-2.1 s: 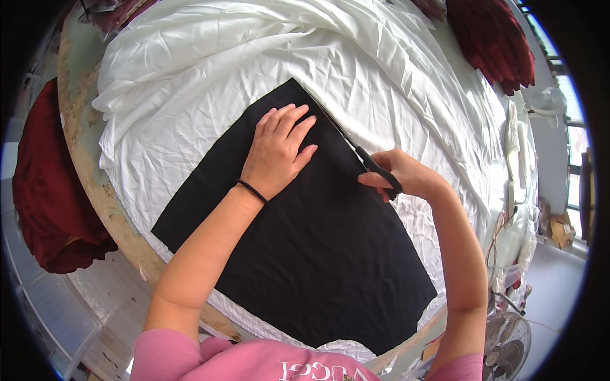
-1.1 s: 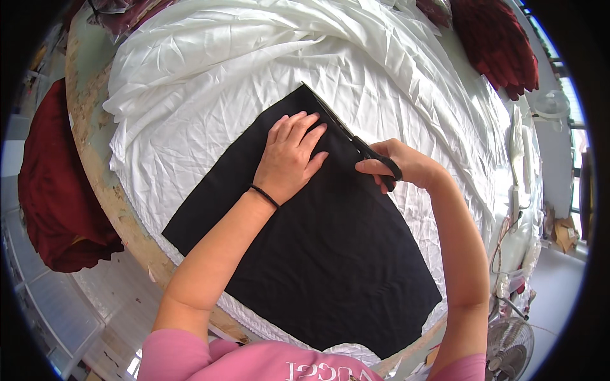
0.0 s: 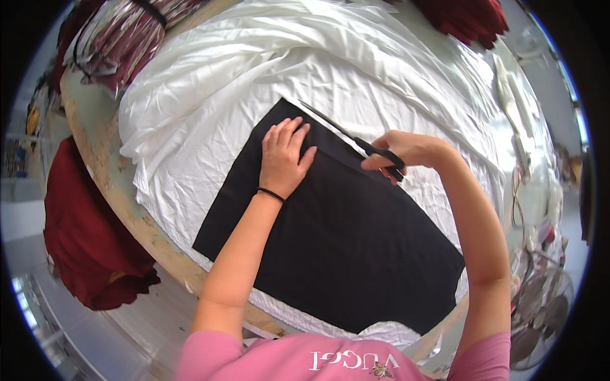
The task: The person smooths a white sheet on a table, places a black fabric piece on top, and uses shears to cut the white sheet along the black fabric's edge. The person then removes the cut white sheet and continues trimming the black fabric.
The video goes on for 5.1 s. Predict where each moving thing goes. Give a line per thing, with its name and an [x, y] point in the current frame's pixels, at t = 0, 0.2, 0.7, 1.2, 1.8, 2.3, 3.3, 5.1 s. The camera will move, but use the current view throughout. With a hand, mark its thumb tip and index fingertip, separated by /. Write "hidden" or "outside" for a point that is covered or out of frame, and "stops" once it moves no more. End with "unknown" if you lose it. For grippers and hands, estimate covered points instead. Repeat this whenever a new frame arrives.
black-handled shears: [357, 141] [394, 214] [390, 330] [387, 347] [389, 347] [399, 339] [400, 335] [435, 311]
white fabric sheet: [281, 72] [281, 72] [281, 72] [441, 153] [380, 61] [347, 53] [256, 52] [246, 49]
left hand: [309, 147]/[304, 125] [298, 141]/[296, 124] [449, 188]/[454, 173] [467, 243]/[475, 227] [484, 130]/[479, 125] [396, 115]/[380, 87] [283, 114]/[291, 106] [247, 84]/[252, 61]
right hand: [362, 168]/[381, 173] [391, 252]/[402, 248] [372, 349]/[374, 347] [375, 354]/[383, 352] [372, 353]/[380, 349] [377, 348]/[385, 342] [375, 350]/[381, 345] [419, 320]/[430, 313]

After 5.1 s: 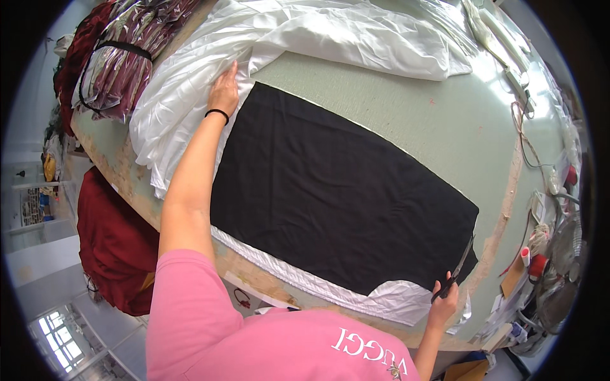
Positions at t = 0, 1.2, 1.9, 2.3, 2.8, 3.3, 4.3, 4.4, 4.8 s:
black-handled shears: [456, 272] [376, 300] [406, 335] [478, 307] [435, 341] [451, 334] [428, 328] stops
white fabric sheet: [229, 52] [264, 125] stops
left hand: [235, 81]/[235, 61] [385, 289]/[389, 287] [412, 326]/[419, 317] [411, 328]/[421, 320] [440, 333]/[441, 335] [455, 328]/[455, 325] [429, 321]/[431, 318] stops
right hand: [440, 283]/[450, 275] [352, 332]/[356, 320] [397, 351]/[401, 341] [462, 322]/[467, 318] [435, 364]/[426, 349] [448, 357]/[446, 345] [429, 348]/[429, 339] [430, 349]/[428, 340] [427, 349]/[421, 340]

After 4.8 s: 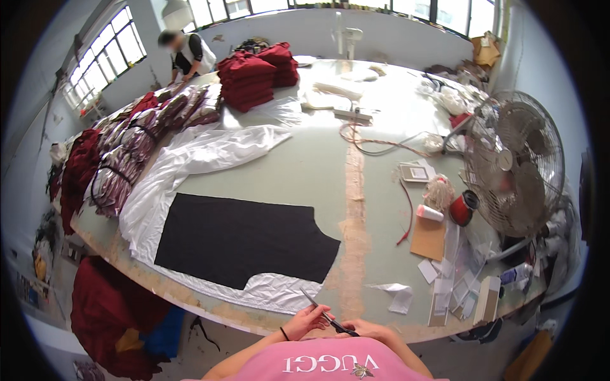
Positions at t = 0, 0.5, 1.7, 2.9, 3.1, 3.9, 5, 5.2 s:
black-handled shears: [326, 316] [326, 313] [356, 295] [391, 266] [391, 266] [316, 306] [362, 294] [360, 295]
left hand: [319, 307]/[329, 309] [320, 303]/[330, 305] [310, 302]/[311, 291] [260, 318]/[249, 305] [257, 318]/[246, 305] [313, 298]/[324, 306] [321, 309]/[323, 296] [322, 309]/[323, 295]
right hand: [336, 336]/[340, 338] [344, 333]/[340, 333] [360, 315]/[363, 308] [391, 288]/[401, 282] [389, 290]/[401, 281] [342, 327]/[327, 324] [377, 306]/[383, 304] [376, 305]/[383, 302]

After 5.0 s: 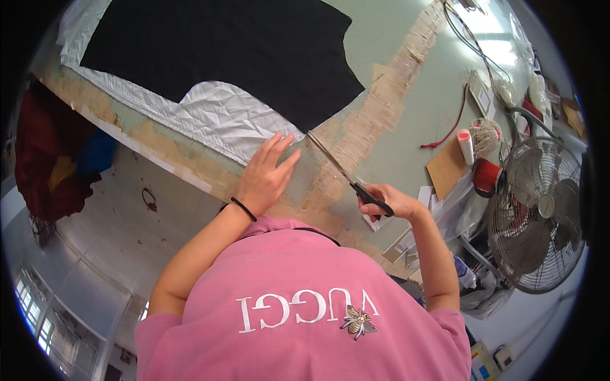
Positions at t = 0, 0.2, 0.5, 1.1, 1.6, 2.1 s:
black-handled shears: [349, 179] [345, 178] [344, 176] [342, 169] [341, 166] [337, 160]
right hand: [359, 212]/[364, 208] [359, 210]/[365, 207] [357, 207]/[362, 203] [353, 199]/[362, 196] [356, 197]/[362, 194] [352, 188]/[360, 187]

